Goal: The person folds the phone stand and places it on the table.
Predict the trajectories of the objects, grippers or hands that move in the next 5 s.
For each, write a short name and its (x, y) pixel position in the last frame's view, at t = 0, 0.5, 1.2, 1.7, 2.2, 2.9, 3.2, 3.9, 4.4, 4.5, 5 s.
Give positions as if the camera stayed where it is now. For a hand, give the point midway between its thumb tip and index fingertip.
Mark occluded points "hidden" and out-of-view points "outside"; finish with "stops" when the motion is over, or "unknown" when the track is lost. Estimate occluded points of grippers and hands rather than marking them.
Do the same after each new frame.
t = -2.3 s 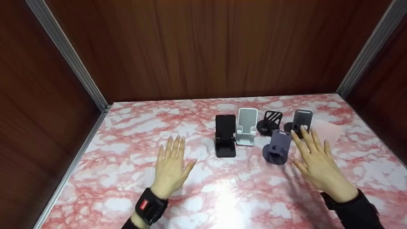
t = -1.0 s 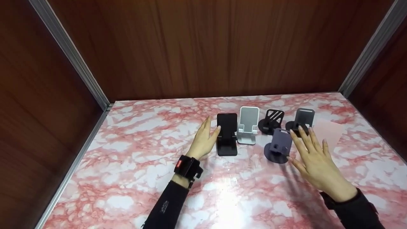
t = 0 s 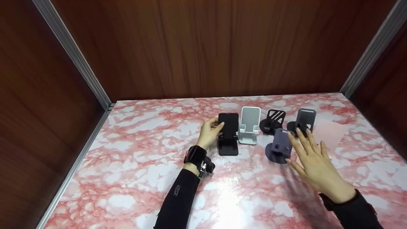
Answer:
black rectangular folding phone stand: (228, 134) (222, 133) (219, 139) (222, 144) (222, 144) (228, 139) stops
left hand: (226, 121) (220, 118) (218, 124) (221, 130) (220, 131) (221, 135) (223, 140) stops
right hand: (291, 145) (286, 147) (252, 133) (233, 123) (231, 125) (239, 120) (239, 119) (237, 120) (235, 123) stops

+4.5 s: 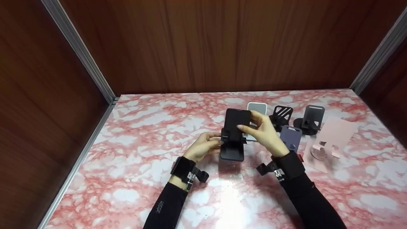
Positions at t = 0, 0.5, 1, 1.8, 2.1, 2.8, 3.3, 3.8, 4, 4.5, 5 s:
black rectangular folding phone stand: (235, 135) (235, 135) (235, 135) (235, 135) (235, 135) (233, 135) (232, 134) (233, 133) (231, 131) (224, 125) (225, 125)
left hand: (227, 137) (228, 138) (229, 137) (229, 137) (229, 136) (227, 132) (224, 127) (231, 128) (228, 126) (221, 120) (219, 119)
right hand: (241, 119) (242, 120) (243, 119) (246, 117) (246, 118) (242, 124) (241, 128) (241, 127) (235, 124) (241, 114) (239, 120)

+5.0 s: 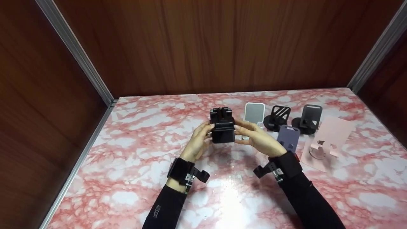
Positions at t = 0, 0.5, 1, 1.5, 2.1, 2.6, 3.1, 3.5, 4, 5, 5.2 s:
black rectangular folding phone stand: (223, 125) (224, 124) (224, 123) (223, 123) (222, 123) (218, 124) (196, 122) (181, 126) (171, 128) stops
left hand: (217, 120) (217, 120) (217, 121) (216, 121) (215, 122) (211, 122) (192, 120) (177, 122) (168, 125) (165, 124) (167, 121)
right hand: (237, 121) (237, 123) (237, 123) (237, 124) (235, 125) (232, 128) stops

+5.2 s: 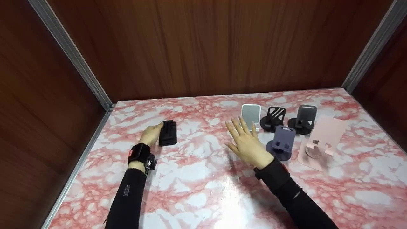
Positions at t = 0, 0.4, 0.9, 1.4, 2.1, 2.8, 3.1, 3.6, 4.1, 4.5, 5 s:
purple phone stand with round base: (282, 143) (282, 143) (282, 143) (282, 143) (282, 143) (280, 143) (278, 142) (277, 144) (256, 146) (239, 149) (226, 151)
left hand: (165, 124) (169, 116) (185, 122) (199, 135) (207, 144) unknown

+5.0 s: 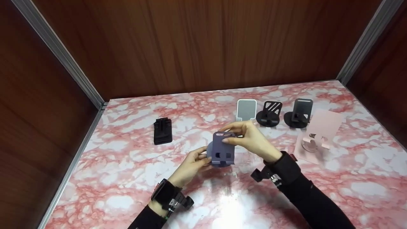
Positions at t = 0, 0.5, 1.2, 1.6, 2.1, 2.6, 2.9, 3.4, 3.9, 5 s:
left hand: (217, 151) (215, 149) (214, 149) (212, 147) (210, 146) (209, 144) (208, 143) (206, 141) (207, 141) (209, 143)
right hand: (224, 134) (226, 136) (225, 137) (226, 141) (224, 144) (223, 145) (224, 146) (224, 148) stops

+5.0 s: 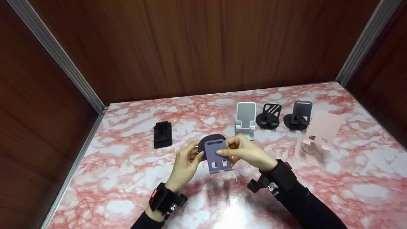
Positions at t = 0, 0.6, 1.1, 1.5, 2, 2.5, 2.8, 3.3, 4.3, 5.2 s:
purple phone stand with round base: (216, 153) (213, 149) (212, 148) (212, 147) (213, 149) (212, 150) (212, 151) (212, 152) (210, 150) (201, 136)
left hand: (209, 147) (206, 146) (206, 146) (209, 145) (211, 148) (211, 148) (211, 149) (211, 150) (205, 141) (181, 132)
right hand: (223, 153) (222, 142) (220, 143) (220, 142) (220, 142) (219, 143) (219, 144) (218, 147) (216, 143) (206, 127)

